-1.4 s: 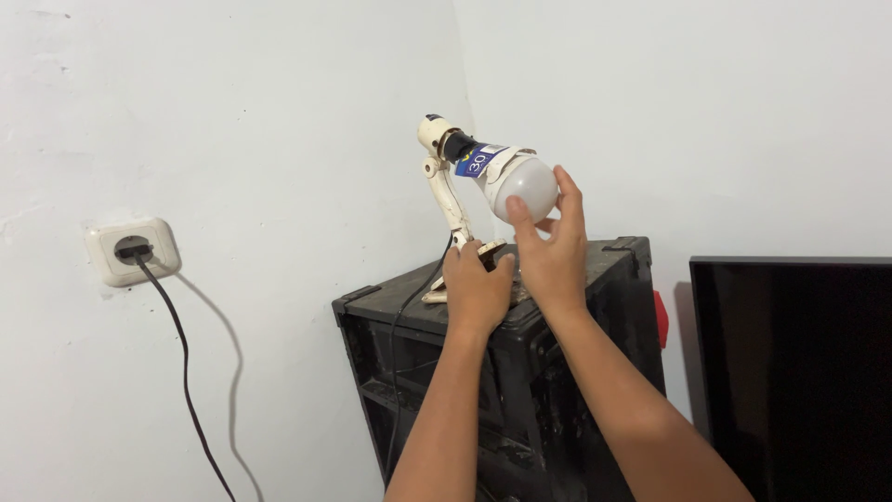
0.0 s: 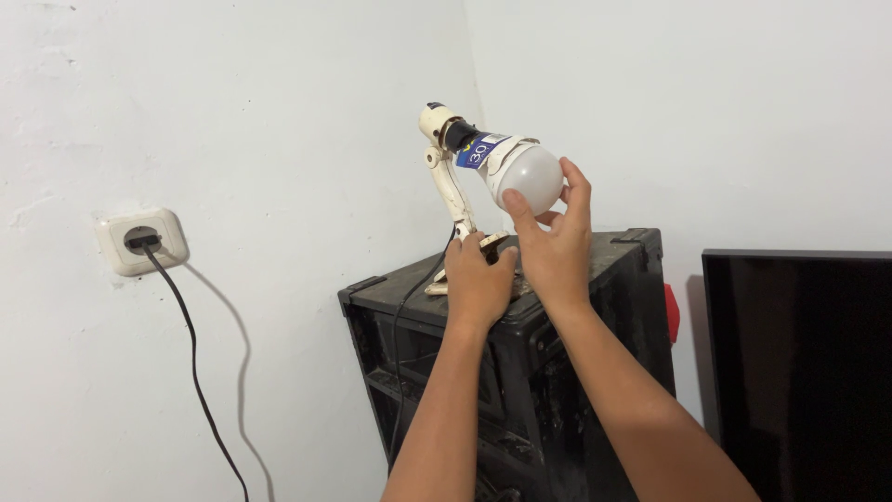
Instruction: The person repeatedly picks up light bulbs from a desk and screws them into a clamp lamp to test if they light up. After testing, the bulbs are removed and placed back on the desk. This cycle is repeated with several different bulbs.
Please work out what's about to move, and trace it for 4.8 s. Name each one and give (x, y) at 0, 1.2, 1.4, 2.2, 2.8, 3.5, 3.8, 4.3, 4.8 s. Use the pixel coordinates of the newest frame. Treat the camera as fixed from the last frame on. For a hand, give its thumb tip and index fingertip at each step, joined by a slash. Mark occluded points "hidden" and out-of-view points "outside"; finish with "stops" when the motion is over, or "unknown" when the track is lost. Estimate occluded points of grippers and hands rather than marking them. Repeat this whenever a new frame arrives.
large white light bulb: (527, 176) (522, 177) (522, 178) (523, 182) (523, 185) (524, 184) (524, 184) (518, 185) (547, 209)
left hand: (512, 252)/(478, 235) (513, 253)/(479, 237) (513, 252)/(478, 236) (512, 253)/(477, 235) (491, 241)/(482, 237) stops
right hand: (509, 195)/(563, 161) (511, 206)/(563, 152) (512, 211)/(565, 156) (507, 212)/(556, 154) (504, 219)/(553, 154) (506, 196)/(557, 157) (501, 215)/(559, 156) (497, 219)/(553, 152) (530, 250)/(582, 185)

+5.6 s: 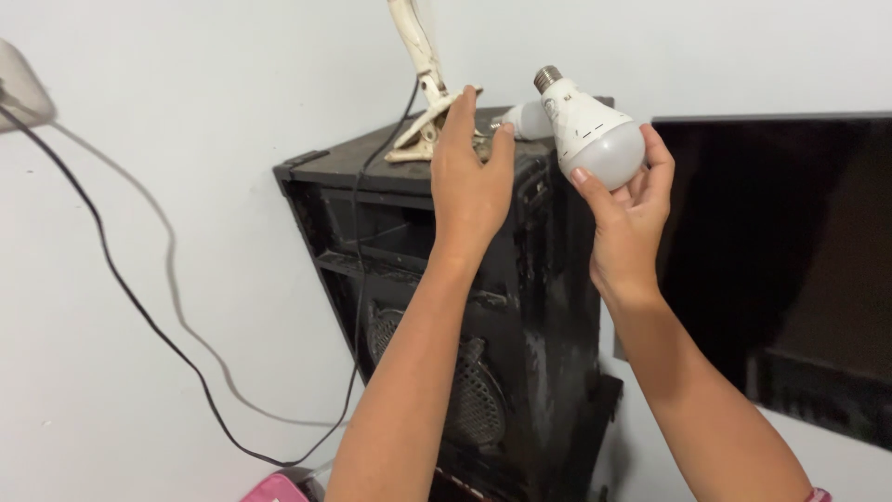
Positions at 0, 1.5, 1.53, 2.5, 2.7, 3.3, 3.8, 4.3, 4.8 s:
large white light bulb: (591, 134) outside outside outside outside outside outside hidden hidden
left hand: (507, 125)/(468, 87) outside/(781, 486) outside/(784, 497) outside outside outside outside (630, 456)/(614, 415) (533, 413)/(514, 352)
right hand: (578, 174)/(639, 127) outside outside outside outside outside outside (694, 456)/(709, 420) (597, 352)/(618, 299)

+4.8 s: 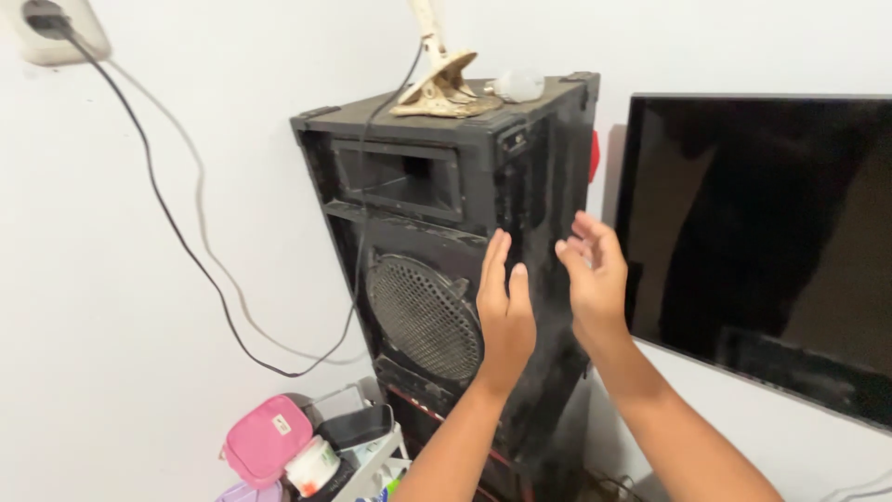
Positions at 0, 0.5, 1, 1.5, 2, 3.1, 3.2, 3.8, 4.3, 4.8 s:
small white light bulb: (517, 86) (517, 86) (517, 86) (514, 72) (520, 0) outside outside outside outside outside
left hand: (516, 268)/(506, 237) (499, 151)/(477, 114) (456, 80)/(431, 60) (463, 56)/(444, 41) (469, 45)/(451, 37) (466, 48)/(430, 27) stops
right hand: (561, 247)/(577, 216) (525, 128)/(543, 98) (513, 79)/(527, 43) (515, 88)/(523, 58) (523, 22)/outside outside outside outside outside outside

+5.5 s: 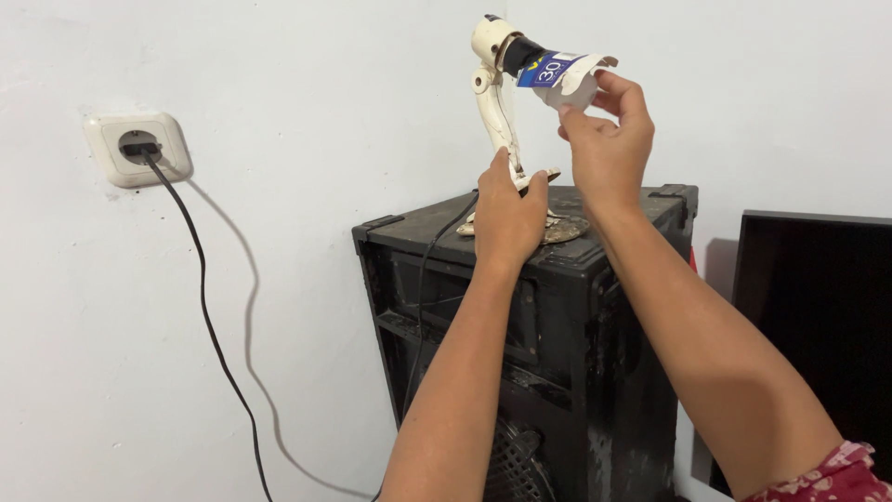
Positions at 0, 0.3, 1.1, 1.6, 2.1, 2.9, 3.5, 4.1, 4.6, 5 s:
right hand: (569, 106)/(594, 76) (582, 90)/(594, 80) (573, 102)/(599, 81) (582, 106)/(606, 81) (571, 109)/(602, 75) (574, 95)/(596, 84) (572, 95)/(598, 77) (564, 104)/(599, 72) (559, 106)/(589, 82) (555, 109)/(589, 88)

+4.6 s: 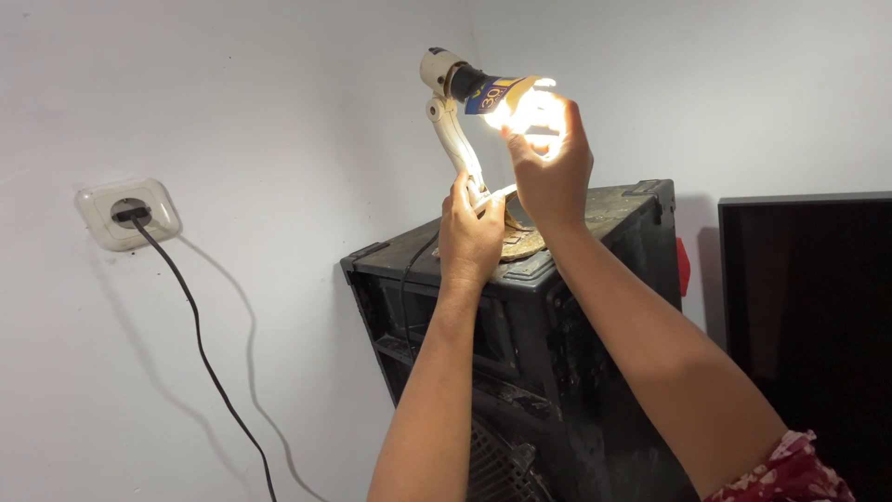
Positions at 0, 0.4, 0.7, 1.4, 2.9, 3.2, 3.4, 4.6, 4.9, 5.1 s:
left hand: (498, 196)/(463, 171) (501, 195)/(464, 171) (504, 196)/(467, 172) (508, 193)/(463, 173) (514, 192)/(470, 174) (511, 193)/(469, 176) (512, 193)/(471, 178) (489, 212)/(474, 205) stops
right hand: (507, 127)/(532, 102) (504, 130)/(533, 107) (507, 131)/(541, 95) (497, 125)/(529, 113) (499, 130)/(538, 110) (498, 135)/(536, 114) (499, 133)/(535, 114) (540, 195)/(548, 179) (541, 199)/(545, 181) (551, 195)/(550, 183)

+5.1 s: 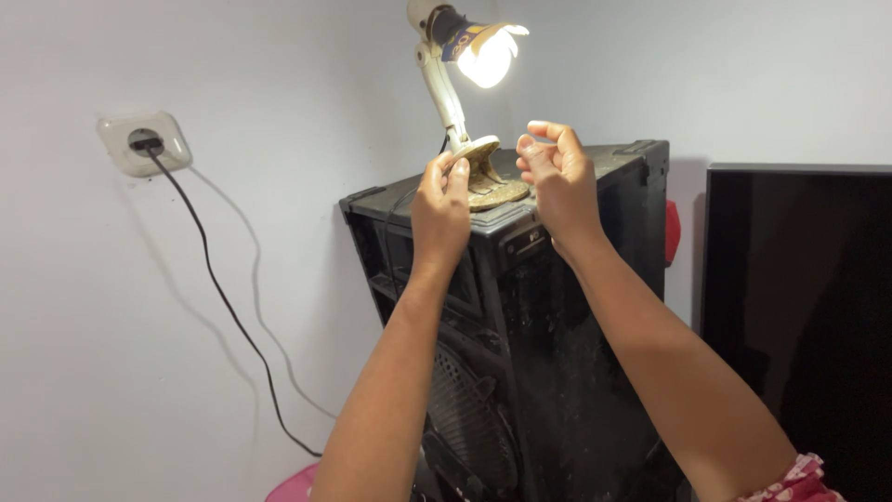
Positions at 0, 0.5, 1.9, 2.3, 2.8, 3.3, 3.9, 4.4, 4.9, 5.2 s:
left hand: (461, 162)/(452, 154) (472, 175)/(479, 158) outside outside outside outside outside outside outside outside
right hand: (524, 140)/(527, 128) (573, 149)/(554, 136) outside outside outside outside outside outside outside outside

